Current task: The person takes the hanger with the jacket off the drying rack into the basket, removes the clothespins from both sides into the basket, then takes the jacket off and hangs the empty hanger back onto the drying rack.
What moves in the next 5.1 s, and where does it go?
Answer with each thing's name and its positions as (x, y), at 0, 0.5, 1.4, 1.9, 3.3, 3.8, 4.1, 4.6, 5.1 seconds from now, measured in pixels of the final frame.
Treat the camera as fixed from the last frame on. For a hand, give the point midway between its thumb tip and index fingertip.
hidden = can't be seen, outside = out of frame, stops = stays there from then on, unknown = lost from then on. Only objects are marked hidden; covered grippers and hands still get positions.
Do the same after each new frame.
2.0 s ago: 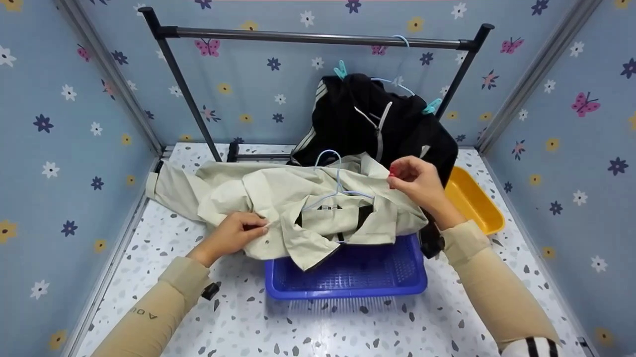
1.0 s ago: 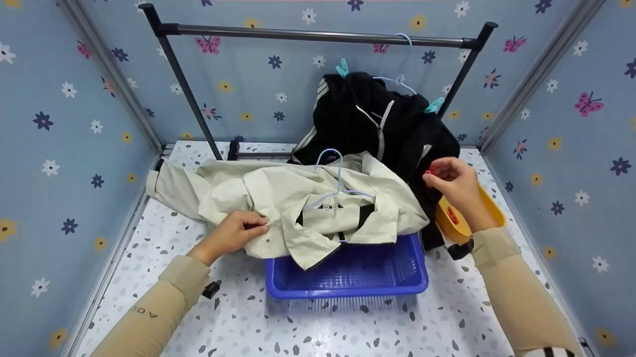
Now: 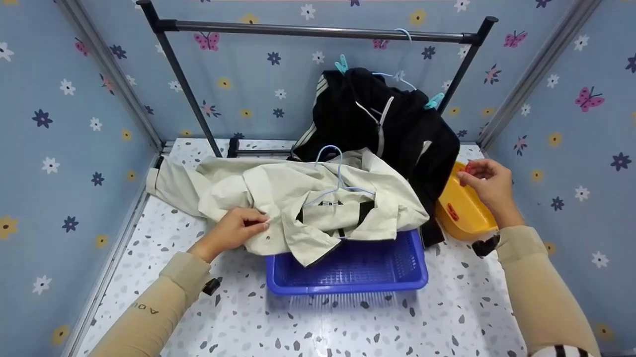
red clothespin: (465, 171) (469, 186) (460, 201) (452, 208) stops
right hand: (455, 165) (459, 179) (450, 195) (450, 193) (452, 160) (438, 157) (423, 161) (402, 168) (382, 174)

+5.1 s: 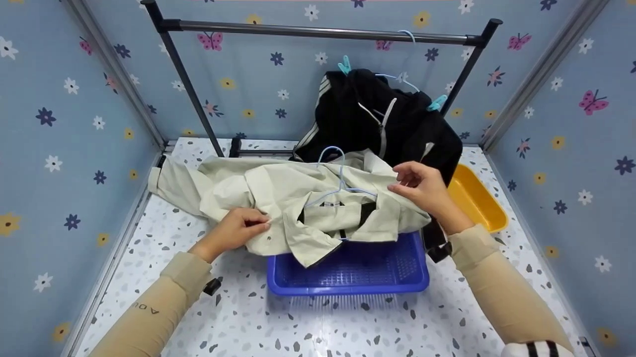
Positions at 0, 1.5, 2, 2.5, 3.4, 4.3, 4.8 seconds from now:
light blue wire hanger: (341, 190) (341, 194) (349, 192) (356, 188) (370, 171) (385, 157) (362, 150)
left hand: (265, 219) (275, 217) (271, 215) (268, 210) (263, 195) (263, 197) (268, 203)
right hand: (385, 176) (340, 191) (347, 187) (353, 181) (368, 162) (381, 150) (382, 138)

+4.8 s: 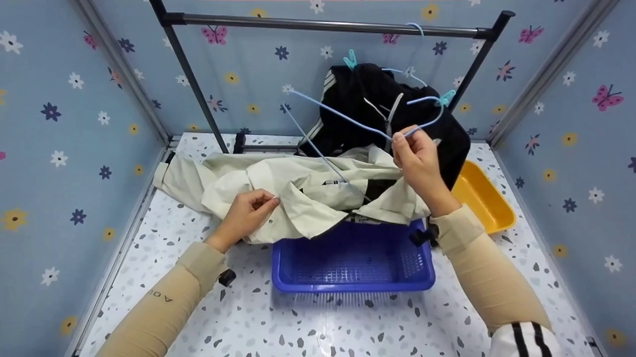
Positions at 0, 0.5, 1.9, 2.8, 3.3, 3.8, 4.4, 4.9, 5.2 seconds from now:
light blue wire hanger: (368, 147) (365, 111) (317, 97) (313, 77) (317, 84) (307, 92) (296, 97) (311, 97) (306, 97)
left hand: (272, 199) (276, 206) (279, 214) stops
right hand: (388, 134) (392, 92) (335, 75) (324, 60) (325, 62) (313, 76) (298, 74) (310, 81) (321, 89)

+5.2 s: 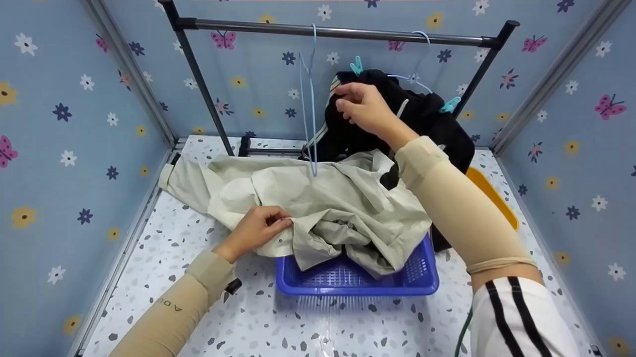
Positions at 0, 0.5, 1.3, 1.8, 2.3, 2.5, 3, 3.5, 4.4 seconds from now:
left hand: (285, 218) (278, 215) (238, 185) (227, 187) (234, 194) (233, 192) (239, 184) (283, 205) (320, 232)
right hand: (328, 94) (354, 122) (387, 154) (386, 167) (383, 170) (384, 169) (381, 165) (363, 189) (344, 231)

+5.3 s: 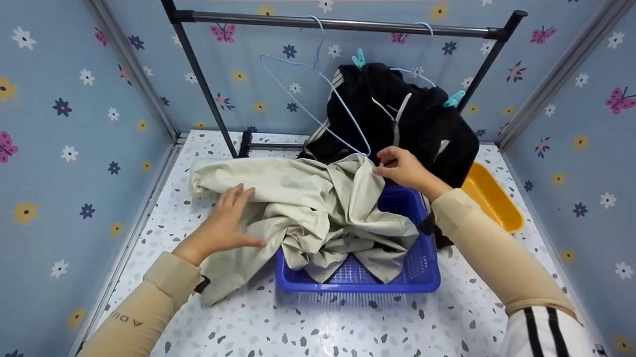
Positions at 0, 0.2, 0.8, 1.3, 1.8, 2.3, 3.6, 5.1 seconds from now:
beige jacket: (303, 212) (303, 212) (306, 213) (305, 211) (316, 208) (318, 216) (311, 220) (323, 218)
left hand: (255, 209) (254, 215) (259, 213) (244, 188) (246, 161) (306, 193) (261, 194) (272, 183)
right hand: (368, 160) (364, 160) (353, 164) (351, 161) (366, 175) (366, 225) (339, 199) (367, 187)

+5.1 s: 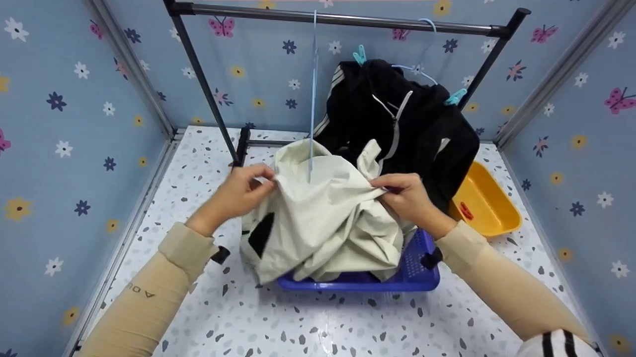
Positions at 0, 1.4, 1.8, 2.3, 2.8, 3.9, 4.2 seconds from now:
beige jacket: (323, 216) (326, 216) (325, 218) (323, 219) (324, 218) (337, 229) (341, 238)
left hand: (271, 181) (318, 237) (286, 181) (276, 181) (280, 186) (307, 223) (316, 247)
right hand: (367, 185) (365, 226) (363, 179) (338, 173) (337, 176) (373, 203) (379, 218)

